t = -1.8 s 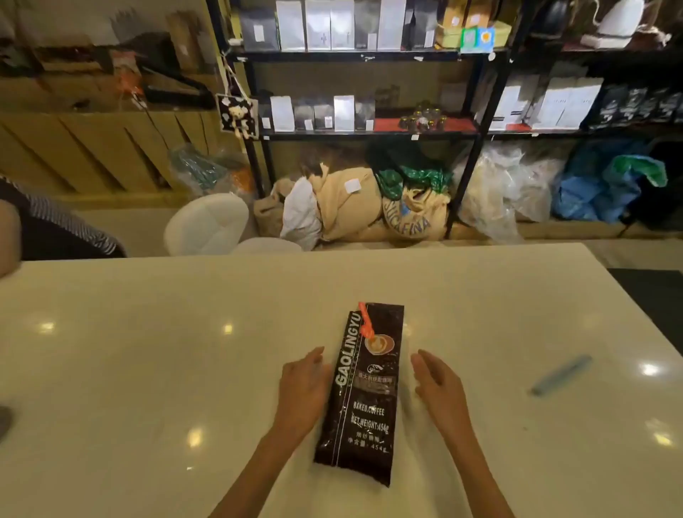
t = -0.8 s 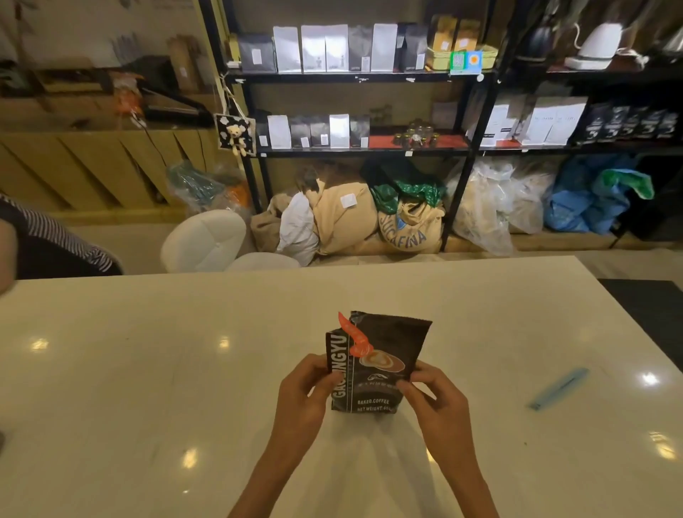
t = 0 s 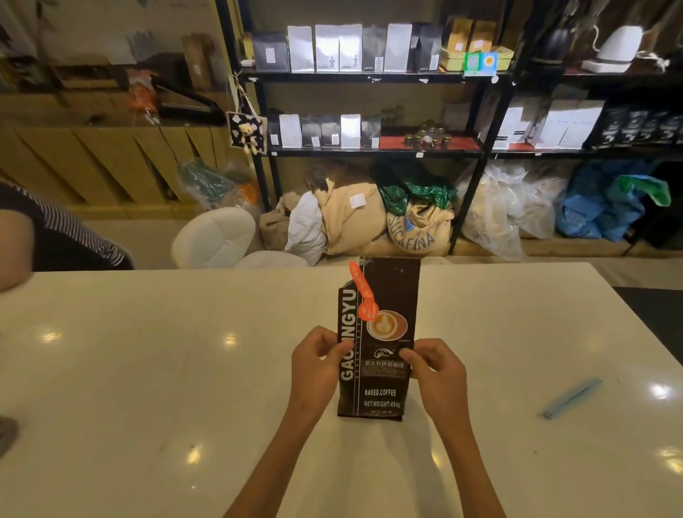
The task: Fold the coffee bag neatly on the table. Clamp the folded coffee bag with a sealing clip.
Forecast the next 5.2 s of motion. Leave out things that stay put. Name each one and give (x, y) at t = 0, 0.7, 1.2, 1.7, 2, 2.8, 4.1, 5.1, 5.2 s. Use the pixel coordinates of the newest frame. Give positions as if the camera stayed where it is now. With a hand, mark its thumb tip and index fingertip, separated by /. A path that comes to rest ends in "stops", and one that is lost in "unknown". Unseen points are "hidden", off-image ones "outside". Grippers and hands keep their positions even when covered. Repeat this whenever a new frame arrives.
brown Gaolingyu coffee bag: (377, 347) (386, 381) (393, 396) (389, 400) (394, 400) (426, 407) (450, 399) (450, 403) (455, 405)
light blue sealing clip: (571, 398) (571, 398) (571, 398) (571, 398) (571, 398) (546, 387) (467, 377) (502, 365) (483, 362)
left hand: (347, 341)/(338, 351) (360, 337)/(365, 329) (366, 347)/(374, 354) (371, 353)/(373, 362) (367, 350)/(378, 370) (398, 371)/(393, 352) (422, 354)/(432, 375) (436, 372)/(417, 333) (442, 374)/(412, 332)
right hand: (404, 351)/(411, 354) (417, 344)/(413, 333) (424, 352)/(416, 349) (423, 352)/(404, 358) (420, 373)/(406, 386) (559, 394)/(554, 391) (485, 385)/(467, 362) (527, 378)/(522, 368) (506, 372)/(498, 362)

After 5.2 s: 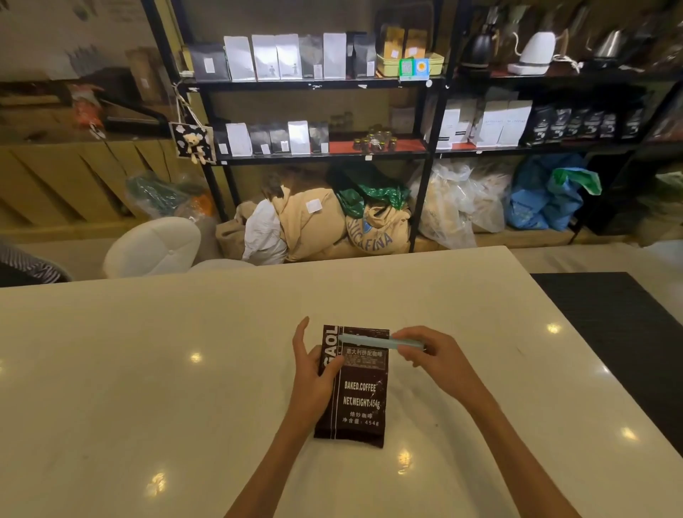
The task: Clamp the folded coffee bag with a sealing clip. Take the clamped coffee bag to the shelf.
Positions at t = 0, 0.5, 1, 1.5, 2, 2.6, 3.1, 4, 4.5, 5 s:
brown Gaolingyu coffee bag: (354, 386) (355, 385) (354, 384) (356, 383) (357, 384) (357, 383) (361, 374) (322, 348) (537, 467) outside
light blue sealing clip: (381, 342) (356, 338) (356, 337) (357, 336) (357, 337) (357, 337) (358, 331) (317, 298) (576, 410) outside
left hand: (341, 357)/(313, 319) (344, 357)/(309, 317) (339, 342)/(327, 322) (331, 332)/(335, 329) (331, 333)/(335, 330) (329, 334)/(333, 330) (338, 328)/(335, 324) (295, 339)/(312, 344) (507, 428)/(524, 446) outside
right hand: (400, 349)/(393, 340) (377, 341)/(384, 321) (374, 339)/(382, 319) (376, 339)/(382, 320) (377, 338)/(382, 322) (376, 338)/(381, 322) (380, 329)/(387, 318) (329, 334)/(344, 334) (576, 496)/(557, 475) outside

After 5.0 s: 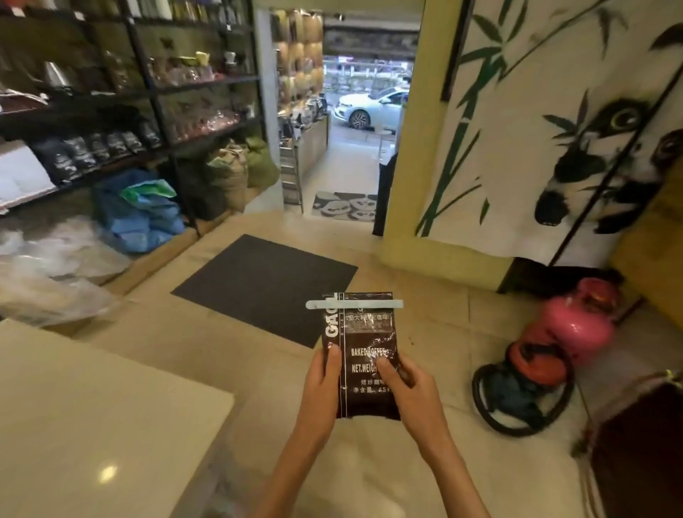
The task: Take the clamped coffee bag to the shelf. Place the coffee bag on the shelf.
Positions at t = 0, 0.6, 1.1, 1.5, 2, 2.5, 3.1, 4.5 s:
brown Gaolingyu coffee bag: (362, 356) (339, 195) (213, 160) (69, 167) outside outside outside outside
light blue sealing clip: (354, 304) (337, 166) (200, 140) (42, 148) outside outside outside outside
left hand: (338, 349)/(348, 340) (328, 194)/(331, 193) (205, 159)/(207, 163) (60, 165)/(61, 165) outside outside outside outside
right hand: (377, 363)/(373, 350) (345, 192)/(348, 191) (221, 156)/(220, 154) (80, 160)/(75, 161) outside outside outside outside

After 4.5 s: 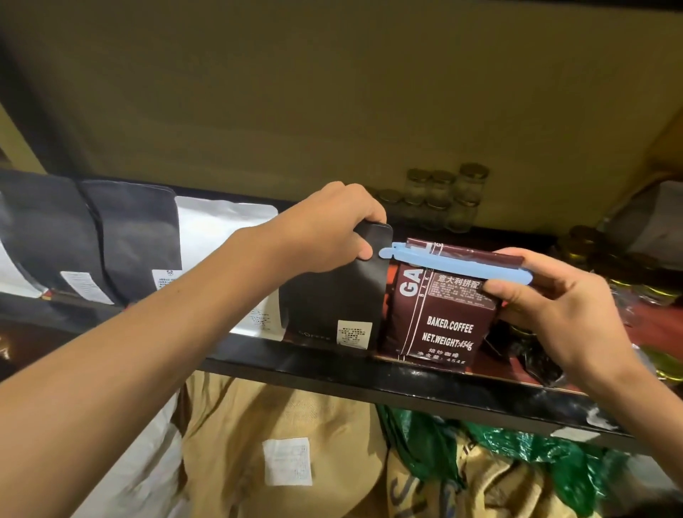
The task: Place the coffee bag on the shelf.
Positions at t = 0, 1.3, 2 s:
left hand: (368, 244)/(375, 248) (370, 246)/(380, 248) (365, 291)/(398, 219)
right hand: (491, 281)/(489, 264) (430, 336)/(472, 291) (451, 293)/(508, 215)

